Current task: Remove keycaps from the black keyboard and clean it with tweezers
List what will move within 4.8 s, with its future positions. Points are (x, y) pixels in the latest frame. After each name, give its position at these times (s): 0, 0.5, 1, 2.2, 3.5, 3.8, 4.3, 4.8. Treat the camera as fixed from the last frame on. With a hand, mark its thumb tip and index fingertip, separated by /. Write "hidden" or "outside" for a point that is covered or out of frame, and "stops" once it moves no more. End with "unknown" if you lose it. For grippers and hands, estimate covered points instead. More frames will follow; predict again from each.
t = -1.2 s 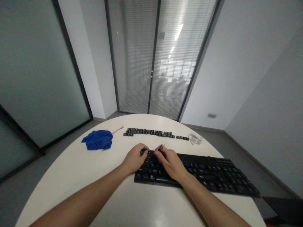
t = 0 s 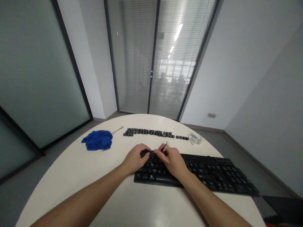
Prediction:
black keycap: hidden hidden (157, 158) (151, 154) (137, 143) (137, 139) (136, 135) (135, 134)
left hand: (149, 153)/(152, 152) (154, 161)/(157, 159) (154, 160)/(157, 159) (150, 156)/(153, 152) (136, 144)/(137, 144) (135, 140)/(137, 140) (137, 136)/(138, 137) (135, 135)/(137, 134)
right hand: (155, 150)/(159, 157) (160, 146)/(162, 155) (161, 145)/(162, 154) stops

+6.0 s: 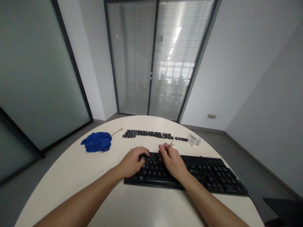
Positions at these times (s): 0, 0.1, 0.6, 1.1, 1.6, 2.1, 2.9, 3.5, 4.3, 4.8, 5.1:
black-handled metal keycap puller: (165, 150) (164, 150) (163, 150) (161, 149) (160, 149) (164, 158) (161, 152) (161, 151) (159, 152) (156, 156) (154, 155)
right hand: (159, 145)/(161, 155) (158, 146)/(161, 155) (157, 146)/(158, 155) (157, 148)/(155, 154) (154, 151)/(151, 151) (162, 147)/(161, 142) (160, 148)/(158, 149) (160, 148)/(158, 150) (156, 151)/(155, 154) (153, 157)/(150, 157) (151, 158)/(146, 155)

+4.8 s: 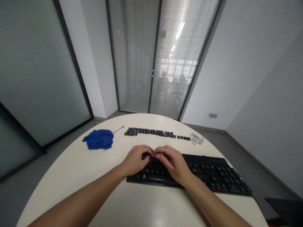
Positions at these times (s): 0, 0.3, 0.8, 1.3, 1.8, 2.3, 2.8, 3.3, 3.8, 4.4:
black-handled metal keycap puller: (160, 154) (158, 154) (158, 151) (163, 149) (163, 152) (163, 151) (164, 152) (165, 150) (165, 148) (164, 147)
left hand: (149, 156)/(154, 156) (151, 156)/(154, 155) (148, 157)/(154, 156) (153, 159)/(155, 158) (154, 161)/(155, 159) (155, 159)/(157, 158) (154, 161)/(155, 160) (155, 162)/(158, 159) (154, 159)/(157, 156) (152, 156)/(156, 152)
right hand: (157, 155)/(153, 155) (154, 157)/(149, 153) (154, 152)/(150, 153) (162, 146)/(159, 150) (164, 145)/(161, 150) (168, 142)/(164, 148) (167, 143)/(164, 148) (171, 140)/(167, 146) stops

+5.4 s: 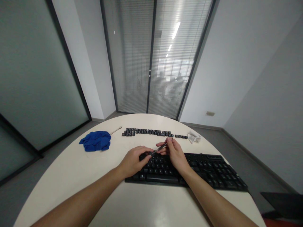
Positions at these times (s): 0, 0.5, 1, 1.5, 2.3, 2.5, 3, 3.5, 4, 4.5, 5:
black-handled metal keycap puller: (161, 146) (162, 146) (158, 146) (158, 146) (156, 148) (156, 148) (158, 150) stops
black keycap: (152, 155) (152, 155) (147, 150) (146, 149) (145, 147) (145, 146) (145, 146) (140, 145) (133, 142) (133, 144) (137, 136)
left hand: (150, 156)/(154, 153) (151, 158)/(152, 154) (148, 153)/(150, 149) (146, 151)/(150, 148) (147, 151)/(148, 145) (148, 150)/(148, 145) (146, 148)/(148, 144) (141, 147)/(141, 144) (135, 144)/(135, 139) (134, 145)/(134, 144) (138, 137)/(138, 138)
right hand: (167, 137)/(165, 143) (166, 137)/(165, 143) (164, 140)/(164, 145) (163, 141)/(163, 146) (161, 142)/(162, 146) (163, 141)/(163, 146) stops

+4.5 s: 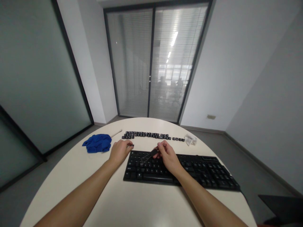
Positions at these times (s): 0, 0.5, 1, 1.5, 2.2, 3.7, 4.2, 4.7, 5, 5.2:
black-handled metal keycap puller: (153, 153) (154, 152) (155, 151) (154, 152) (162, 152) (159, 152) (160, 152) (160, 151) (162, 153) (162, 154)
black keycap: (132, 146) (136, 139) stops
left hand: (133, 147)/(133, 146) (137, 140)/(137, 140) (137, 138)/(137, 137) (137, 144)/(140, 139) (145, 156)/(147, 153) stops
right hand: (159, 142)/(158, 149) (159, 142)/(158, 149) (159, 142)/(158, 148) (160, 141)/(158, 147) (166, 142)/(164, 147) (159, 143)/(162, 147) (162, 143)/(162, 147) (163, 142)/(162, 141) stops

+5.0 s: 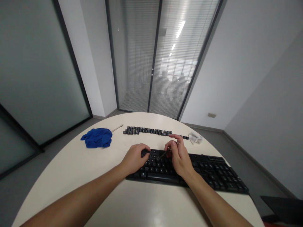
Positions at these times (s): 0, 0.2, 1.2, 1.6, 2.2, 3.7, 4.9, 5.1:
black-handled metal keycap puller: (168, 152) (168, 153) (167, 148) (166, 147) (163, 147) (167, 146) (166, 149) (161, 154)
left hand: (148, 154)/(151, 152) (148, 154)/(151, 152) (148, 154)/(151, 152) (148, 154)/(151, 152) (148, 154)/(151, 152) (155, 161)/(158, 155) (154, 162)/(157, 158) (153, 162)/(157, 159)
right hand: (172, 141)/(169, 137) (172, 142)/(169, 137) (165, 145)/(161, 148) (164, 145)/(161, 152) (159, 148)/(159, 155) (163, 147)/(162, 152) (159, 151)/(158, 155) (156, 157)/(157, 159)

